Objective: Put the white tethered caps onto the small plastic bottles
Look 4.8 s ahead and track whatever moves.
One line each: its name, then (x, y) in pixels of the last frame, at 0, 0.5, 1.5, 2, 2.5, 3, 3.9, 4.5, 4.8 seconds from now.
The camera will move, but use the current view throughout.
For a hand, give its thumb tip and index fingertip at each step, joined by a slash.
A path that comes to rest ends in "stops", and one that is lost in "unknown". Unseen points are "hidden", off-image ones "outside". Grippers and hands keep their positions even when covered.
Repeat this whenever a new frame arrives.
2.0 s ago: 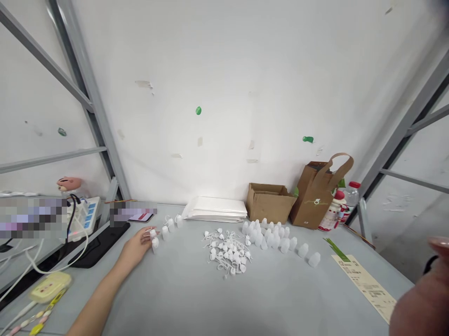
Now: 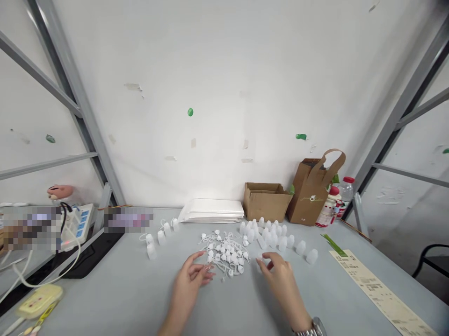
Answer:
small translucent plastic bottle: (270, 265) (226, 288) (233, 294) stops
white tethered cap: (210, 266) (220, 273) (229, 278) (230, 280) (230, 281) (230, 282) stops
left hand: (211, 263)/(205, 256) (221, 269)/(222, 269) (232, 287)/(230, 268) (231, 284)/(234, 274) (233, 283)/(237, 274) (232, 285)/(238, 273) (230, 288)/(237, 276) (232, 284)/(236, 283) (234, 286)/(240, 285)
right hand: (260, 258)/(260, 257) (228, 292)/(225, 286) (229, 296)/(229, 293) (231, 296)/(232, 294) (232, 296)/(232, 296) (231, 297)/(230, 298) (228, 299)/(229, 302) stops

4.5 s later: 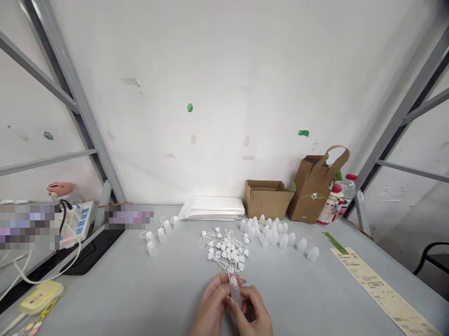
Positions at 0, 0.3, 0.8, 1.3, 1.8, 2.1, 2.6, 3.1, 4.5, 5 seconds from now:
left hand: (232, 281)/(236, 281) (235, 283)/(241, 282) (231, 283)/(240, 283) (237, 280)/(240, 279) (230, 280)/(237, 270) (233, 284)/(239, 277) (233, 278)/(239, 274) stops
right hand: (230, 295)/(230, 296) (230, 295)/(230, 299) (232, 302)/(230, 296) (231, 297)/(231, 298) (229, 295)/(228, 295) (229, 296)/(231, 302) stops

